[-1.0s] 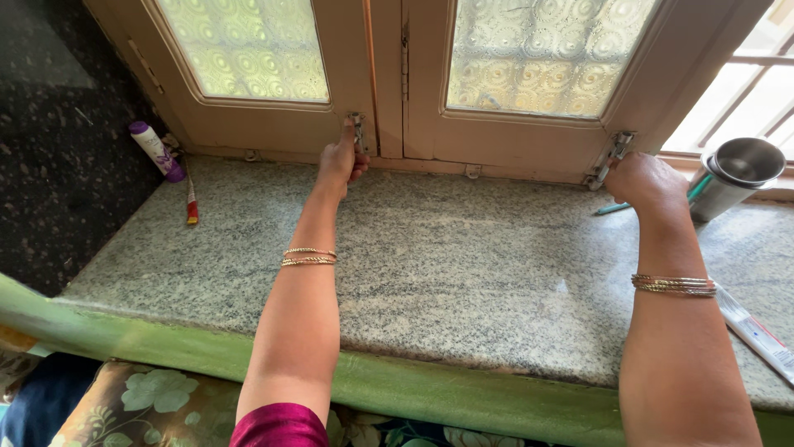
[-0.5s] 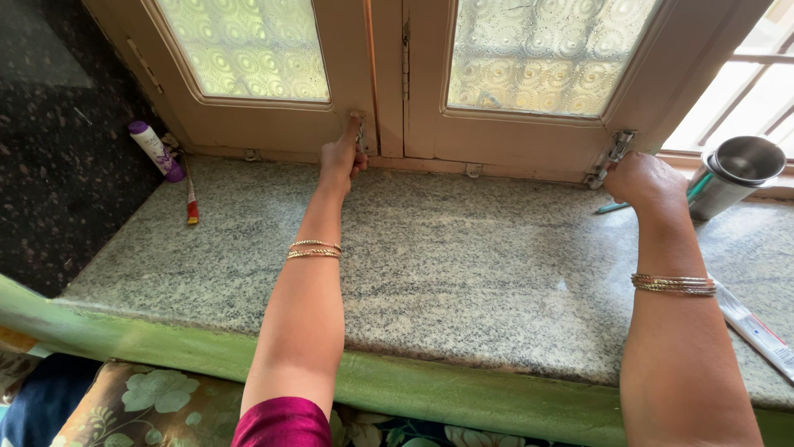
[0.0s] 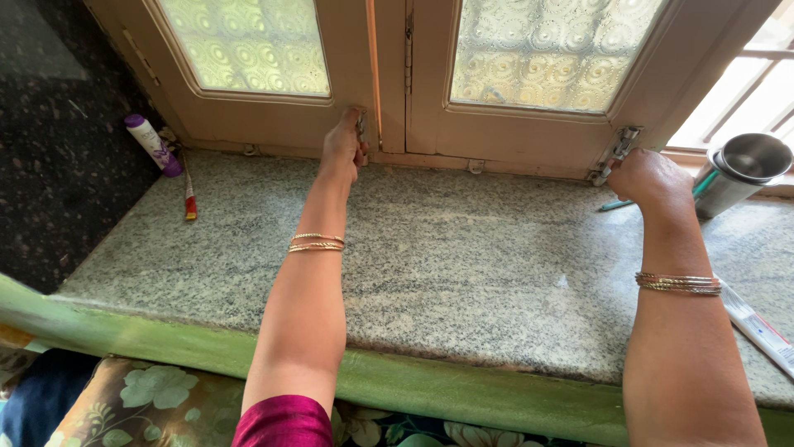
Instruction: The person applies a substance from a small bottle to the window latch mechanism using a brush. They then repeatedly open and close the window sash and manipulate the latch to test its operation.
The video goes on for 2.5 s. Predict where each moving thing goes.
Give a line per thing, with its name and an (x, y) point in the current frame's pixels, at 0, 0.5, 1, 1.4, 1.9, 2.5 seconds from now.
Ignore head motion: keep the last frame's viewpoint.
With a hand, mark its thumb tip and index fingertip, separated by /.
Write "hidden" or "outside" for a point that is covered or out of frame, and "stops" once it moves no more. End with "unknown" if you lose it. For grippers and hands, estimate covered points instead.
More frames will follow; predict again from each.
brown wooden window sash with patterned glass: (258, 65) (258, 65) (245, 46) (225, 48) (215, 56) (226, 59)
left hand: (354, 104)/(360, 128) (340, 108)/(355, 142) (336, 114)/(338, 137) (303, 75)/(297, 80) (295, 70)/(281, 70) (343, 83)/(313, 64)
right hand: (611, 168)/(623, 191) (606, 169)/(626, 191) (615, 172)/(640, 185) (587, 181)/(617, 196) (581, 189)/(603, 197) (577, 192)/(595, 197)

